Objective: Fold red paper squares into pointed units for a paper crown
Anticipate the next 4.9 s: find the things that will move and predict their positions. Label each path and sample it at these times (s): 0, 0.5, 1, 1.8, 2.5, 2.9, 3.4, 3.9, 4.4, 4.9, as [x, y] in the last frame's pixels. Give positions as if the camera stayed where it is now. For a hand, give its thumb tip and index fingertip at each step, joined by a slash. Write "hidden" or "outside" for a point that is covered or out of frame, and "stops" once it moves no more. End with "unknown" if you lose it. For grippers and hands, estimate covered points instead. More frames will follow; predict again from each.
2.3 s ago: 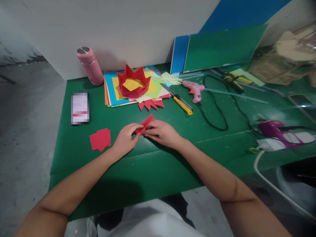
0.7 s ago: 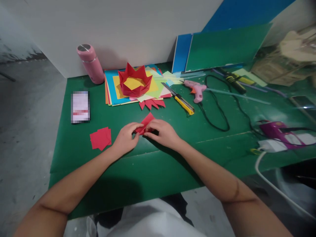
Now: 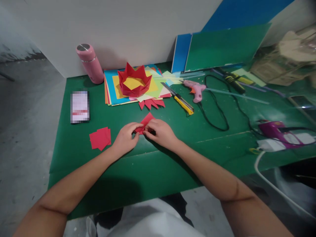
folded red paper square: [145, 123] [145, 123] [145, 123] [146, 123] [147, 123] [147, 128] [154, 133] [155, 134] stops
left hand: [137, 132]/[143, 126] [138, 132]/[144, 127] [138, 132]/[144, 126] [138, 132]/[144, 127] [138, 132]/[145, 129] [139, 132]/[146, 134] [144, 135]/[148, 130] stops
right hand: [144, 132]/[147, 133] [144, 132]/[147, 133] [145, 134]/[141, 134] [145, 137]/[140, 134] [147, 137]/[141, 136] [153, 127]/[144, 120] [155, 129]/[147, 118] [152, 126]/[146, 116] [151, 124]/[147, 122] [151, 124]/[148, 127]

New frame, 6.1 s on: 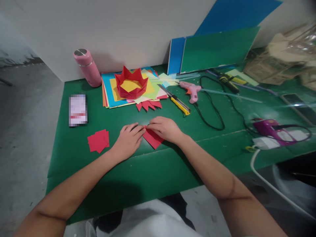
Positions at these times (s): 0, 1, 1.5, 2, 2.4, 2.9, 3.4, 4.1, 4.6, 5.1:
right hand: [150, 127]/[145, 129] [158, 124]/[150, 128] [149, 127]/[149, 126] [148, 127]/[150, 128] [149, 129]/[147, 130] stops

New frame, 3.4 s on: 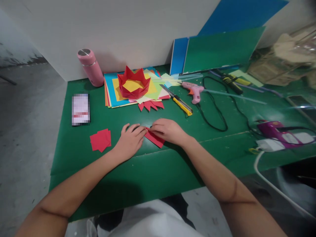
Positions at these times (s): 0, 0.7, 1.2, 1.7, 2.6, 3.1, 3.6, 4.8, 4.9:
folded red paper square: [155, 138] [155, 138] [155, 138] [155, 138] [156, 137] [154, 132] [150, 127] [148, 129] [148, 129]
right hand: [151, 131]/[150, 132] [151, 131]/[149, 132] [150, 131]/[149, 132] [151, 131]/[151, 132] [158, 132]/[161, 136] [157, 128]/[155, 128] [152, 134]/[148, 134] [149, 137]/[148, 137] [149, 137]/[148, 138]

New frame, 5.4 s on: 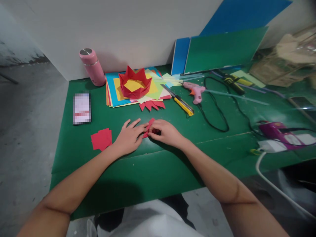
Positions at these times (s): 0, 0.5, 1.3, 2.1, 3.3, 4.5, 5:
left hand: [143, 134]/[149, 131] [146, 135]/[149, 131] [146, 135]/[148, 133] [146, 135]/[147, 137] [135, 135]/[141, 142] [142, 136]/[144, 139] [141, 136]/[143, 138]
right hand: [148, 133]/[151, 135] [148, 133]/[152, 135] [148, 132]/[151, 132] [151, 132]/[153, 133] [151, 131]/[149, 133] [146, 138]/[144, 140] [145, 138]/[143, 141]

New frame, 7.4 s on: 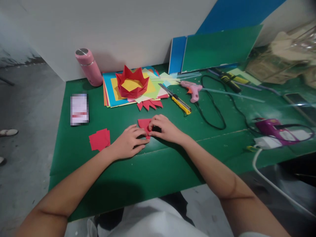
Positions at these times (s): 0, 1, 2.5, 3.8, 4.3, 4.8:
folded red paper square: [145, 127] [146, 128] [148, 131] stops
right hand: [147, 134]/[150, 131] [152, 122]/[150, 117] [149, 124]/[148, 122] [150, 125]/[147, 128] stops

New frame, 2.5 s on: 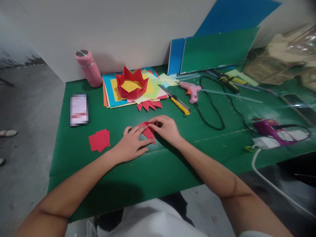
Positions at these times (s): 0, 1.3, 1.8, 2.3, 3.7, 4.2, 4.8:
right hand: [149, 124]/[148, 123] [149, 126]/[146, 128] [150, 126]/[147, 128] [150, 126]/[147, 127] [160, 124]/[150, 127] [156, 124]/[146, 125] [149, 131]/[144, 128]

